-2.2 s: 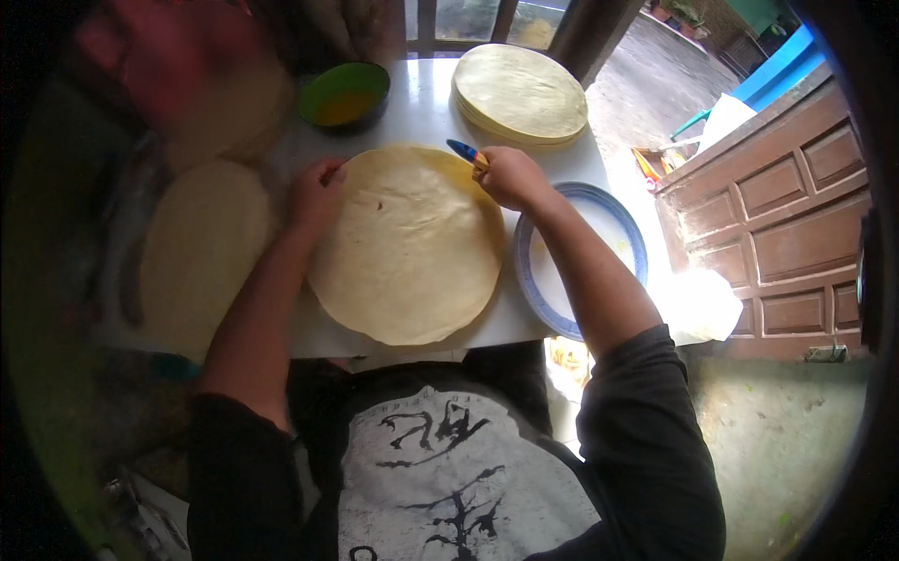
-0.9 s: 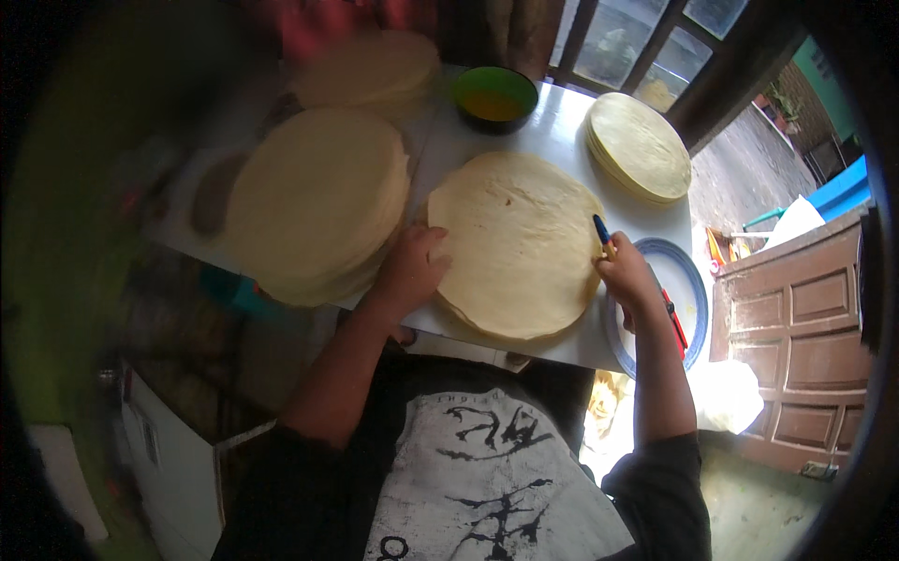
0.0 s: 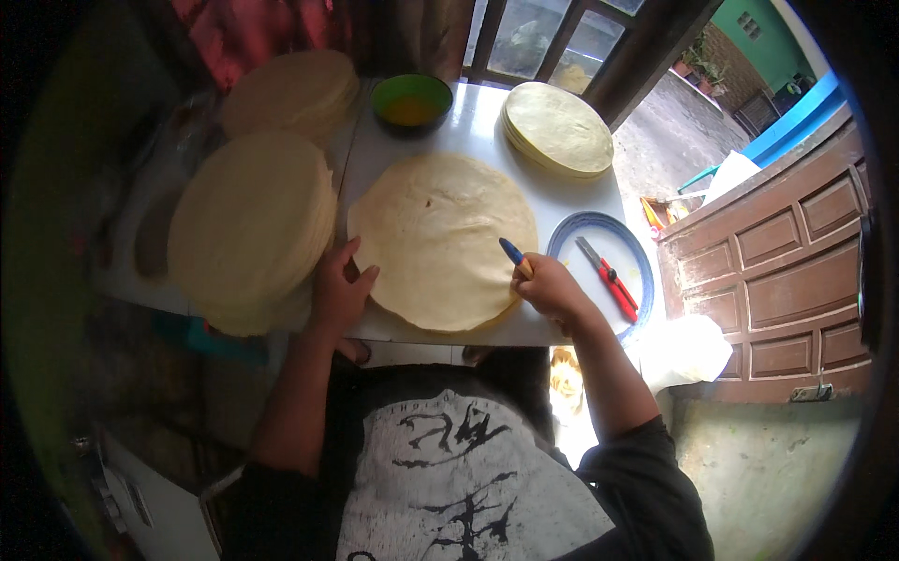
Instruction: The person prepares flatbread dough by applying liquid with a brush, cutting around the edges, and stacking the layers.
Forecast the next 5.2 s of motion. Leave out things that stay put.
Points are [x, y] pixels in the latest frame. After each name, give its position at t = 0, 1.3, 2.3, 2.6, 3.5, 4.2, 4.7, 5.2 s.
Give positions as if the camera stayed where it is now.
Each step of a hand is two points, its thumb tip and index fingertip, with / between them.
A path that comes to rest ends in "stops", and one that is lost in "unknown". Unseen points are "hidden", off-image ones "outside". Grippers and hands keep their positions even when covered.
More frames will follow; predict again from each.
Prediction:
pastry brush with blue-tipped orange handle: [524, 268] [532, 185] [464, 200] [406, 291] [453, 276] [424, 97] [409, 107] [407, 122]
left hand: [373, 270]/[359, 242] [443, 161]/[437, 156] [408, 315]/[395, 262] [295, 352]/[276, 320] [253, 309]/[245, 286] [259, 325]/[255, 314] [259, 322]/[253, 305] [255, 323]/[248, 301]
right hand: [517, 283]/[519, 281] [517, 197]/[525, 194] [460, 197]/[462, 189] [407, 293]/[399, 284] [463, 271]/[447, 261] [414, 100]/[425, 102] [403, 111]/[415, 110] [429, 146]/[441, 124]

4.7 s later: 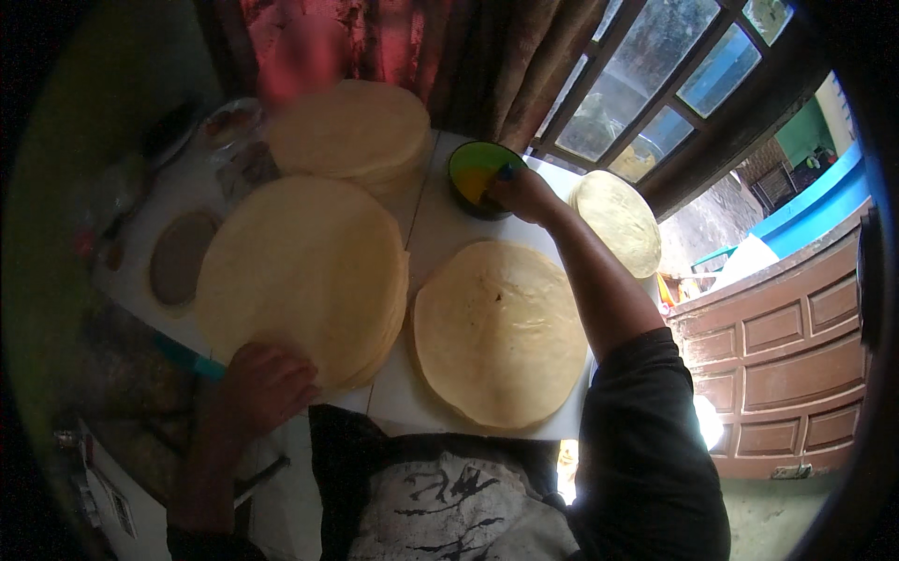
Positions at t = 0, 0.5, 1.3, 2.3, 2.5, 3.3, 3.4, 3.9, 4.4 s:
thin round dough sheet: [299, 279] [299, 279] [299, 281] [297, 267] [303, 256] [355, 124] [447, 236] [529, 302] [512, 325]
left hand: [311, 391]/[308, 375] [308, 393]/[304, 370] [327, 386]/[322, 365] [256, 335]/[256, 313] [240, 292]/[241, 274] [146, 105]/[178, 81] [317, 146]/[330, 132] [495, 358]/[507, 339] [453, 392]/[465, 380]
right hand: [485, 184]/[493, 182] [515, 238]/[529, 215] [382, 356]/[364, 339] [342, 293]/[341, 276] [362, 272]/[361, 249] [552, 61]/[549, 23] [599, 195]/[601, 174] [612, 336]/[609, 321] [562, 380]/[562, 372]

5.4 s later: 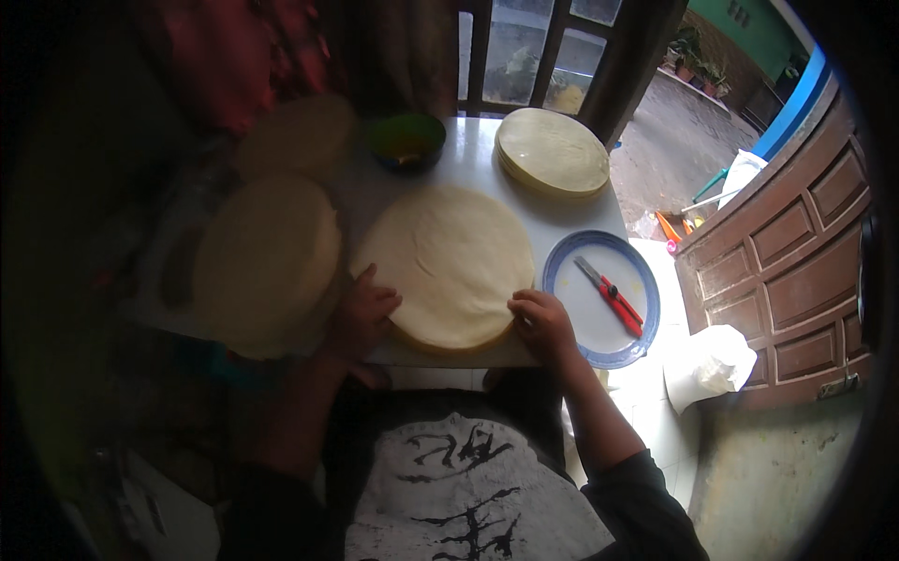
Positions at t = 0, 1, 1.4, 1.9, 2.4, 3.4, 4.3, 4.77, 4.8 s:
pastry brush with blue-tipped orange handle: [406, 158] [406, 158] [406, 158] [406, 158] [406, 158] [406, 158] [409, 125] stops
left hand: [383, 319]/[396, 300] [379, 323]/[390, 305] [382, 350]/[393, 322] [412, 352]/[404, 315] [416, 363]/[405, 327] [412, 368]/[401, 339] [413, 209]/[394, 201] [376, 168]/[391, 168] [376, 167]/[391, 168]
right hand: [515, 313]/[513, 305] [505, 330]/[502, 320] [516, 327]/[512, 310] [423, 261]/[438, 219] [420, 275]/[430, 232] [432, 236]/[441, 193] [396, 126]/[404, 134] [395, 138]/[400, 134] [398, 136]/[402, 131]

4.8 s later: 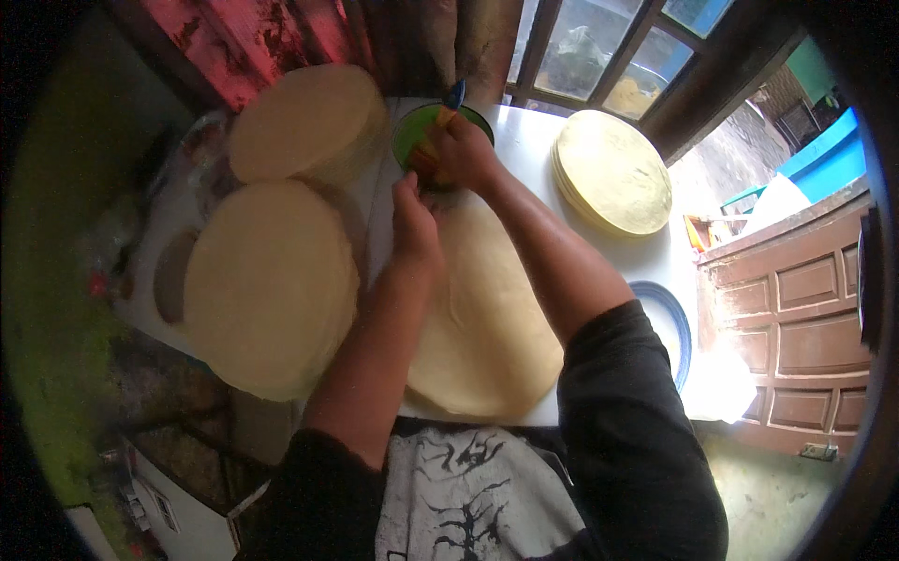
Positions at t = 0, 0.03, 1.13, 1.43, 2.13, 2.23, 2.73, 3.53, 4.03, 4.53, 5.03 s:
pastry brush with blue-tipped orange handle: [441, 123] [444, 123] [506, 284] [468, 335] [331, 353] [329, 349] [330, 345] [315, 365] [301, 353] [295, 329] [269, 241]
thin round dough sheet: [270, 285] [270, 285] [270, 285] [270, 285] [270, 285] [270, 285] [270, 285] [270, 285] [269, 284] [261, 276] [260, 257]
left hand: [402, 174]/[419, 168] [403, 173]/[420, 167] [296, 377]/[291, 351] [279, 379]/[274, 355] [286, 382]/[288, 359] [284, 382]/[288, 361] [264, 382]/[259, 370] [264, 373]/[270, 360] [276, 374]/[280, 351] [260, 349]/[259, 314] [211, 321]/[210, 302]
right hand: [428, 132]/[433, 125] [432, 129]/[437, 122] [498, 297]/[488, 288] [452, 338]/[442, 330] [340, 360]/[320, 342] [340, 359]/[320, 340] [338, 353]/[325, 340] [315, 371]/[311, 353] [304, 365]/[300, 344] [304, 336]/[291, 321] [266, 263]/[267, 241]

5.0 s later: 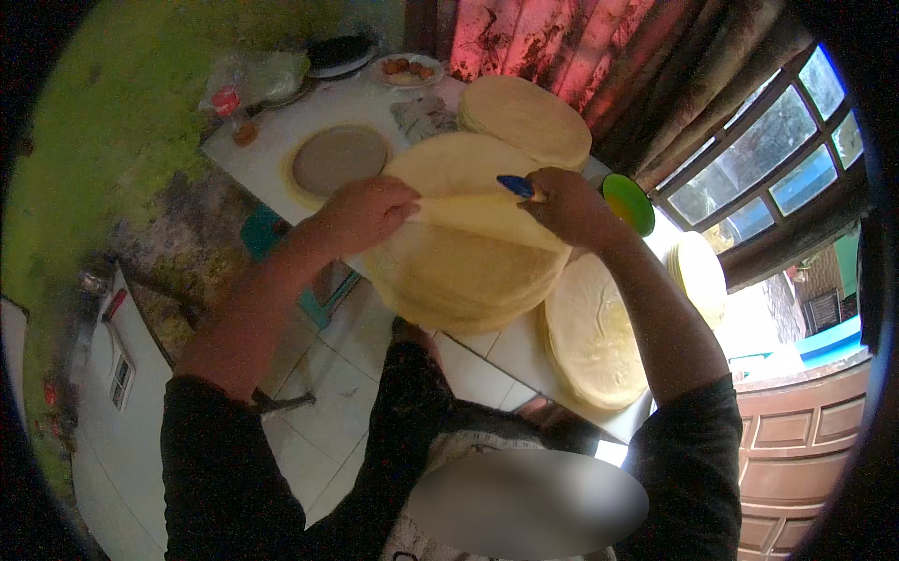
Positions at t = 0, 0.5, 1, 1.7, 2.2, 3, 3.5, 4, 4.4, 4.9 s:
pastry brush with blue-tipped orange handle: [538, 194] [578, 139] [704, 151] [762, 296] [645, 405] [623, 415] [635, 414] [662, 381] [663, 345] [656, 310]
thin round dough sheet: [471, 199] [491, 169] [570, 86] [681, 262] [609, 321] [599, 325] [600, 328] [602, 331] [602, 331] [596, 336]
left hand: [411, 217]/[413, 202] [417, 141]/[412, 140] [530, 17]/[528, 17] [661, 235]/[656, 227] [552, 344]/[567, 337] [529, 342]/[543, 336] [533, 366]/[552, 346] [614, 354]/[629, 307] [622, 289]/[627, 273] [624, 283]/[624, 270]
right hand: [523, 207]/[528, 191] [560, 149]/[562, 136] [680, 106]/[691, 101] [738, 292]/[739, 289] [638, 398]/[640, 391] [616, 409]/[621, 404] [628, 409]/[631, 398] [652, 376]/[659, 364] [660, 344]/[663, 338] [652, 318]/[657, 314]

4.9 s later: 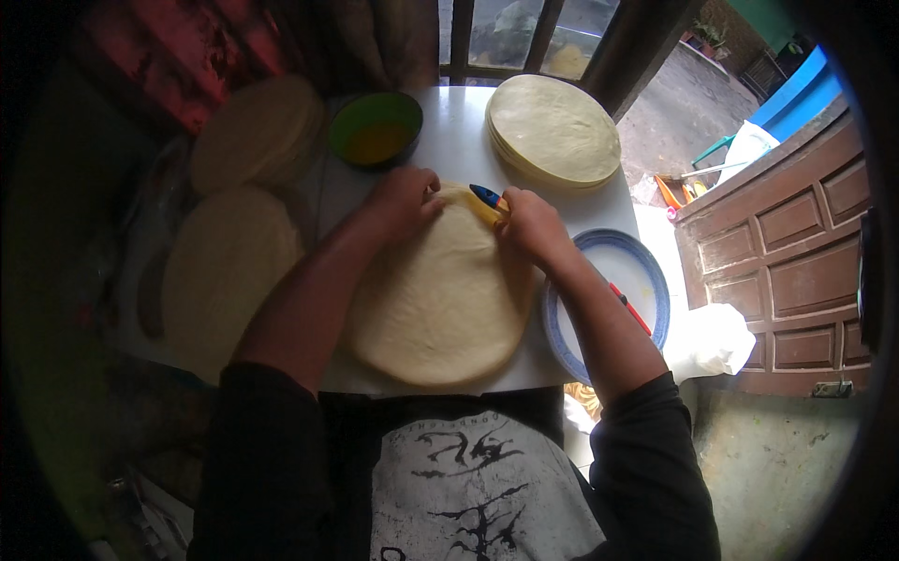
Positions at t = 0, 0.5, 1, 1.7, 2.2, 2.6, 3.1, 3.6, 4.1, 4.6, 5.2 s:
pastry brush with blue-tipped orange handle: [503, 206] [514, 195] [514, 191] [515, 205] [530, 223] [537, 241] [524, 288] [426, 213] [453, 283] [412, 259] [282, 317]
left hand: [437, 206]/[431, 189] [435, 187]/[433, 177] [438, 182]/[435, 172] [440, 303]/[439, 235] [421, 359]/[433, 295] [397, 375]/[404, 363] [391, 376]/[402, 359] [403, 394]/[418, 360] [393, 383]/[389, 359] [255, 369]/[243, 345] [245, 370]/[241, 351]
right hand: [504, 219]/[509, 209] [505, 207]/[511, 202] [504, 206]/[511, 199] [508, 219]/[516, 205] [519, 246]/[523, 214] [526, 261]/[528, 224] [512, 305]/[517, 294] [425, 223]/[432, 214] [450, 298]/[441, 290] [394, 267]/[377, 257] [285, 331]/[276, 315]

